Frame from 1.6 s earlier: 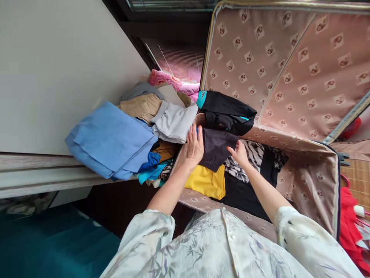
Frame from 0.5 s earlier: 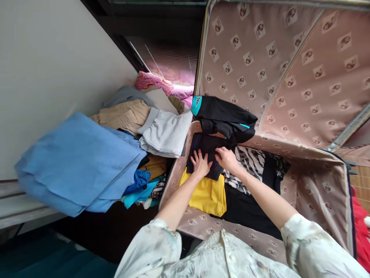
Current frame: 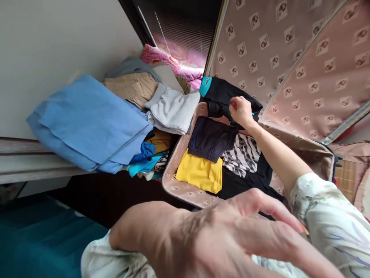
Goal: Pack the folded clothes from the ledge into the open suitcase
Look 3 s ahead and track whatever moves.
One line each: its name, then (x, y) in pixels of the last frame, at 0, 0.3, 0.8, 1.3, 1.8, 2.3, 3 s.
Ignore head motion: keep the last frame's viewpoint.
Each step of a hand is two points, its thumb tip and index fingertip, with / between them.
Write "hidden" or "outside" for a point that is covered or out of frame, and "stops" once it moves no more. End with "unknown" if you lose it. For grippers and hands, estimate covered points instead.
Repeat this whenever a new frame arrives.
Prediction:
black garment with teal trim: (227, 99) (235, 98) (225, 108) (269, 186) (253, 216) (267, 159) (265, 160)
right hand: (229, 103)/(228, 100) (201, 92)/(206, 81) (234, 82)/(232, 77) (300, 176)/(308, 179) (244, 210)/(245, 199) (292, 170)/(294, 160) (273, 168)/(277, 155)

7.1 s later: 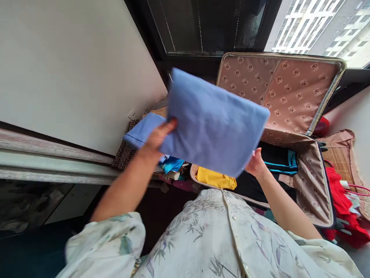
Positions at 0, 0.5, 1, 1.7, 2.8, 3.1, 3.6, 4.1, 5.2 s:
light blue folded garment: (215, 124) (219, 169) (218, 173) stops
light blue folded garment: (145, 131) (145, 131) (145, 131) (145, 131) (204, 157) (218, 163) (250, 161) (253, 179) (253, 181)
right hand: (256, 147)/(239, 142) (231, 174)/(230, 166) (227, 177)/(227, 166) (228, 188)/(221, 173) (232, 169)/(231, 158) (248, 155)/(233, 149) (255, 164)/(253, 155) (251, 194)/(241, 180) (221, 174)/(218, 167)

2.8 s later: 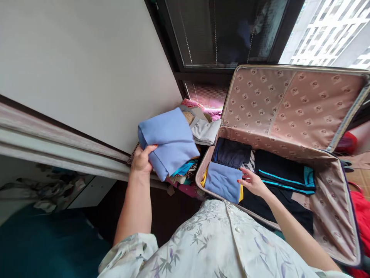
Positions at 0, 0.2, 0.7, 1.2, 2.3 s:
light blue folded garment: (211, 164) (223, 171) (257, 173) (261, 194) (262, 196)
right hand: (238, 180)/(238, 168) (255, 167)/(240, 159) (263, 177)/(261, 168) (258, 210)/(248, 192) (227, 183)/(224, 176)

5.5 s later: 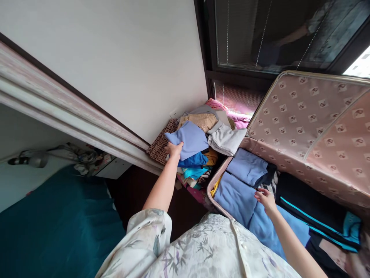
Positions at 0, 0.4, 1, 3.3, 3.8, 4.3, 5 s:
light blue folded garment: (188, 139) (188, 140) (190, 150) (280, 186) stops
light gray folded garment: (226, 138) (226, 138) (226, 138) hidden hidden (231, 130) (273, 216)
left hand: (184, 144)/(176, 140) (177, 139)/(168, 136) (189, 147)/(186, 139) unknown
right hand: (255, 191)/(258, 190) (256, 198)/(258, 196) (248, 197)/(237, 190) (269, 222)/(268, 216) (269, 223)/(267, 218) (273, 217)/(273, 211) (295, 231)/(294, 213)

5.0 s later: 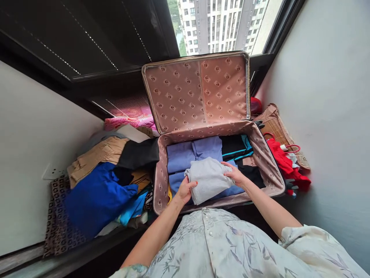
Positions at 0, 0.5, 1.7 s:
light gray folded garment: (209, 179) (236, 149) (236, 150)
left hand: (198, 184)/(196, 172) (226, 159)/(220, 157) (144, 155)/(145, 155)
right hand: (223, 176)/(220, 164) (245, 154)/(247, 143) (245, 170)/(246, 165)

